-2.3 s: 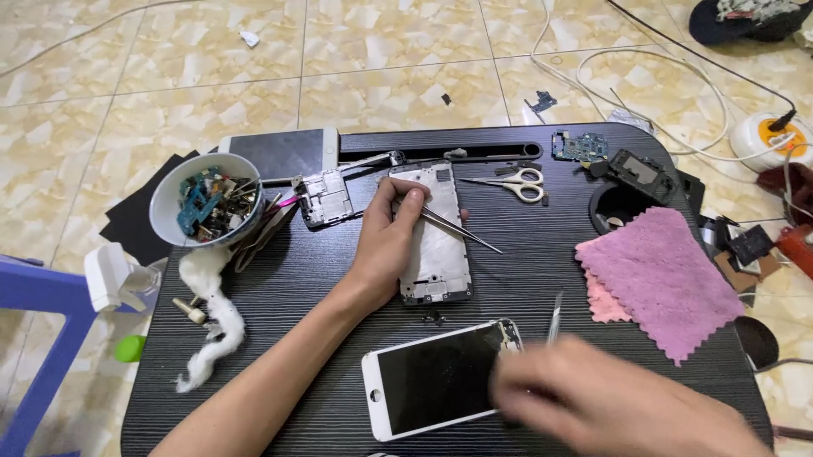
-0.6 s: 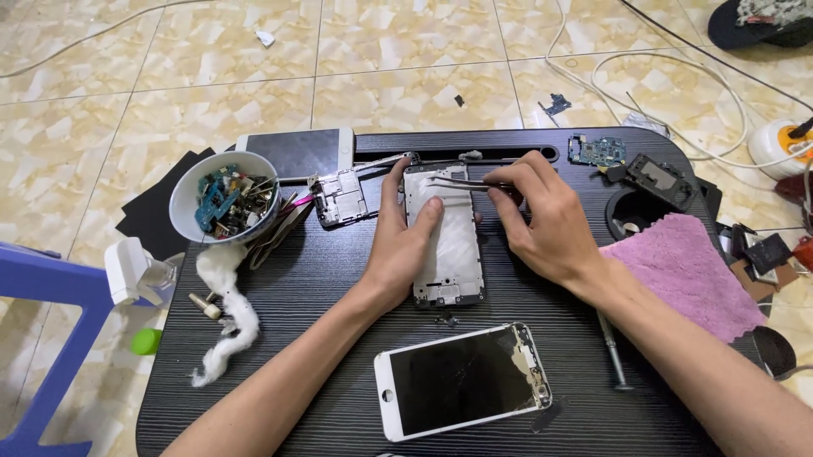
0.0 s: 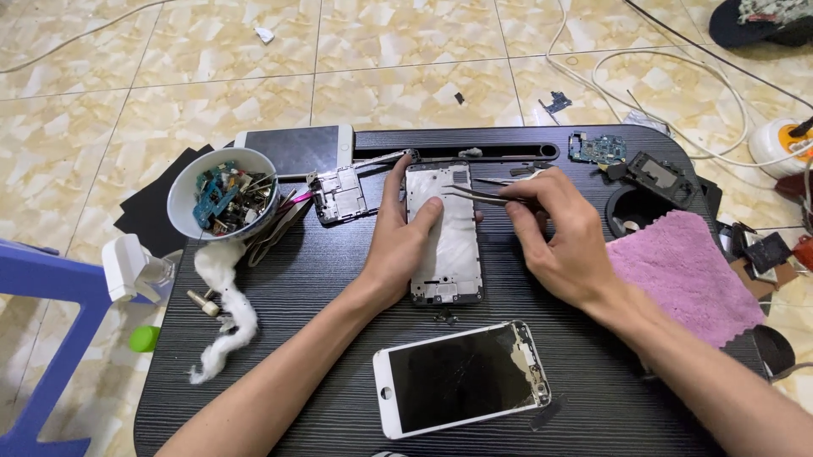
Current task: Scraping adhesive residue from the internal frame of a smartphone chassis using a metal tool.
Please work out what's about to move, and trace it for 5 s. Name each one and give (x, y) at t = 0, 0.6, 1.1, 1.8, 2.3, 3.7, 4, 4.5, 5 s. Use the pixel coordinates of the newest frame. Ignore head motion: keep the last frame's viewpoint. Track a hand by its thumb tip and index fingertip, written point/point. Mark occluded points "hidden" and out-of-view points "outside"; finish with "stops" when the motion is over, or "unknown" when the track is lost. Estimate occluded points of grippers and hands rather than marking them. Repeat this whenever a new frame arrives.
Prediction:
curved metal tweezers: (488, 197) (508, 202) (484, 187) (480, 186) (506, 184) (513, 201) stops
left hand: (433, 199)/(403, 154) (431, 197)/(402, 152) (442, 206)/(411, 146) (430, 183)/(436, 192) (449, 194)/(454, 199) (450, 210)/(417, 154) (451, 212)/(422, 155) stops
right hand: (511, 199)/(501, 191) (523, 208)/(514, 197) (499, 191)/(484, 175) (479, 188)/(476, 171) (465, 196)/(467, 175) (472, 194)/(478, 188) (476, 194)/(481, 183) (481, 189)/(480, 178) (474, 192)/(476, 180)

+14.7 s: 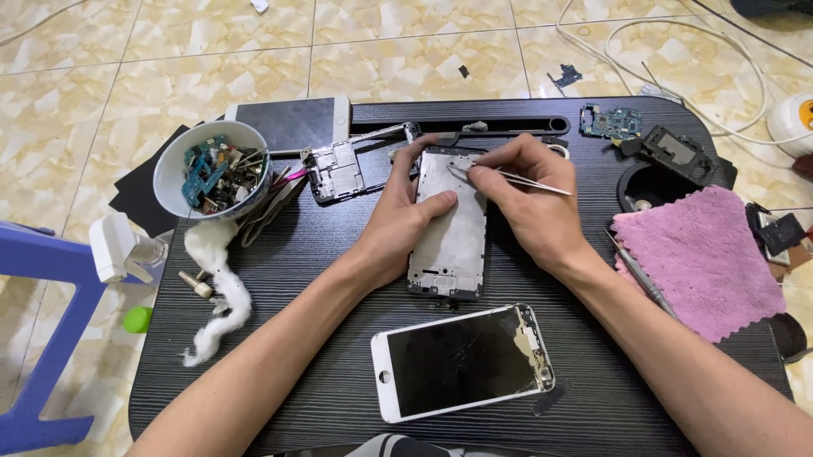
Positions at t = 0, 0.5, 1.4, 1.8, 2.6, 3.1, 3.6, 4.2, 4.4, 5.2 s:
left hand: (453, 195)/(434, 136) (455, 195)/(434, 134) (456, 195)/(436, 135) (456, 196)/(437, 136) (453, 198)/(433, 137) (448, 186)/(427, 134) stops

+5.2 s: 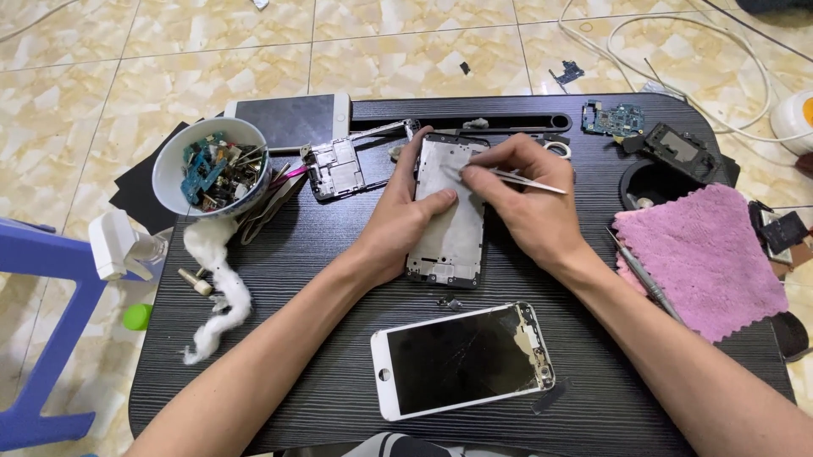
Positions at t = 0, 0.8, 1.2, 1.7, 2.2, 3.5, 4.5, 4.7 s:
left hand: (450, 192)/(427, 125) (454, 192)/(432, 125) (456, 197)/(438, 126) stops

